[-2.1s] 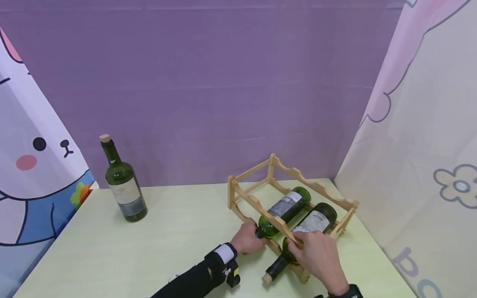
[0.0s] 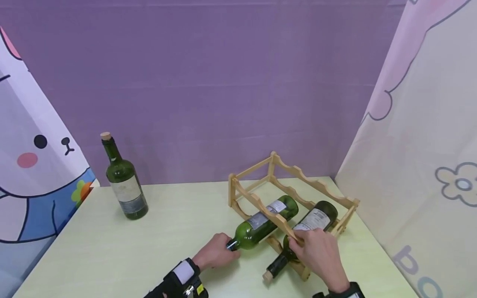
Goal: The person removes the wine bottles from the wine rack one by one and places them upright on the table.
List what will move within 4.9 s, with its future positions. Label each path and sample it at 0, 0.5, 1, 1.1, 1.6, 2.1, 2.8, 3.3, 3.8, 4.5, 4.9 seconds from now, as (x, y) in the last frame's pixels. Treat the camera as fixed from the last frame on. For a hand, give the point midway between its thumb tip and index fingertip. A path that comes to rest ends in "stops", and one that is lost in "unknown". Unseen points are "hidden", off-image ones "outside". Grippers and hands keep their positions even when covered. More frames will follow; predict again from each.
green wine bottle with blue-banded neck: (261, 223) (253, 229) (241, 236) (238, 237) (226, 238) (220, 239) (219, 235) (222, 232) (224, 233) (220, 238) (219, 236)
left hand: (233, 249) (224, 254) (210, 260) (207, 261) (190, 259) (180, 256) (174, 248) (177, 244) (180, 242) (182, 248) (181, 224)
right hand: (286, 235) (286, 234) (285, 233) (285, 233) (285, 232) (286, 233) (277, 227) (254, 224) (235, 226) (233, 233) (235, 234)

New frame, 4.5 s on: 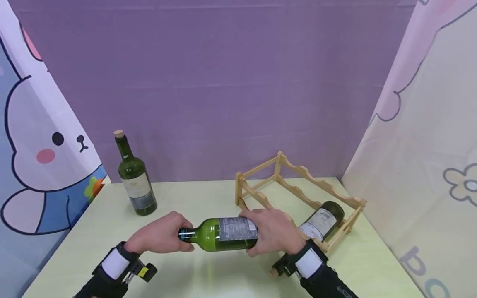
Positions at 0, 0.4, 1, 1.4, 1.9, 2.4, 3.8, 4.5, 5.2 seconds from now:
green wine bottle with blue-banded neck: (227, 234) (226, 232) (231, 219) (234, 216) (234, 218) (232, 221) (196, 211) (174, 198) (147, 193)
left hand: (190, 243) (190, 219) (201, 202) (221, 199) (239, 201) (238, 201) (204, 195) (182, 183) (154, 177)
right hand: (240, 230) (241, 231) (236, 226) (230, 225) (225, 227) (223, 229) (268, 218) (288, 231) (292, 235)

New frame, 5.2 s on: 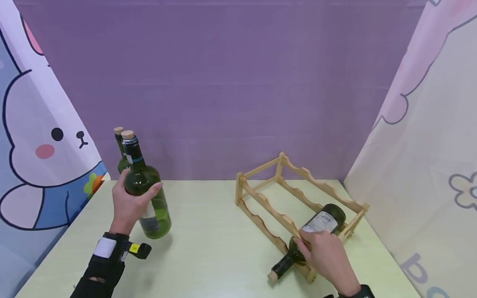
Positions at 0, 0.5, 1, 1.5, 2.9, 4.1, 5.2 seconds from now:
green wine bottle with blue-banded neck: (146, 192) (126, 194) (118, 197) (116, 200) stops
left hand: (154, 176) (134, 176) (126, 179) (122, 182) (112, 181) (134, 186) (195, 203)

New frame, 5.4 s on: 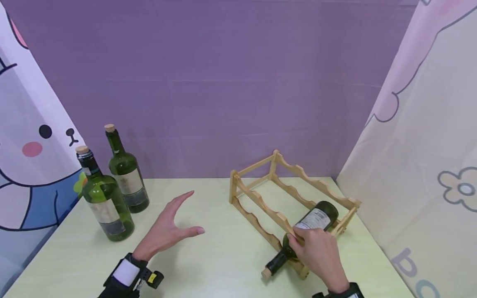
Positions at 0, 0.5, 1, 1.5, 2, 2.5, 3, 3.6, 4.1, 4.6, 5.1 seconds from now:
dark green wine bottle with black neck: (307, 228) (307, 228) (307, 228) (307, 228) (307, 228) (307, 228) (307, 228) (307, 228) (307, 228) (304, 230) (295, 236)
left hand: (198, 205) (213, 211) (230, 217) (252, 226) (267, 234) (277, 247) (283, 263) (278, 261) (279, 257) (275, 259) (268, 264)

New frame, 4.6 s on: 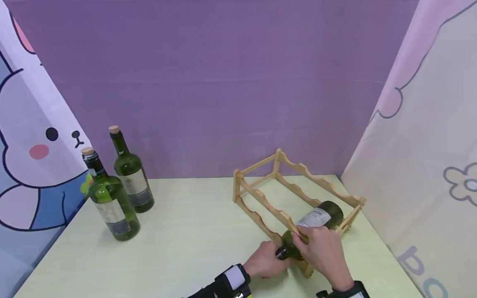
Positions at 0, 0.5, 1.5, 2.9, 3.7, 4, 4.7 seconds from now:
dark green wine bottle with black neck: (308, 228) (299, 235) (284, 249) (249, 254) (225, 245) (226, 242) (226, 236)
left hand: (279, 258) (272, 262) (252, 272) (208, 272) (186, 263) (186, 260) (187, 252)
right hand: (288, 228) (288, 228) (288, 229) (288, 228) (283, 226) (280, 227) (249, 226)

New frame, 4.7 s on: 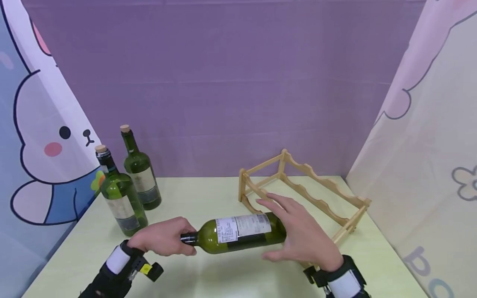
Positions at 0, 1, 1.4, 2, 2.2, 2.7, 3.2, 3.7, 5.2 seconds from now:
dark green wine bottle with black neck: (233, 233) (231, 232) (229, 223) (232, 213) (234, 213) (232, 219) (224, 220) (219, 222) (149, 219)
left hand: (195, 248) (197, 244) (196, 209) (206, 187) (214, 185) (231, 183) (232, 197) (226, 199) (158, 192)
right hand: (255, 224) (241, 227) (244, 223) (236, 222) (233, 222) (225, 227) (218, 227) (213, 229) (289, 220)

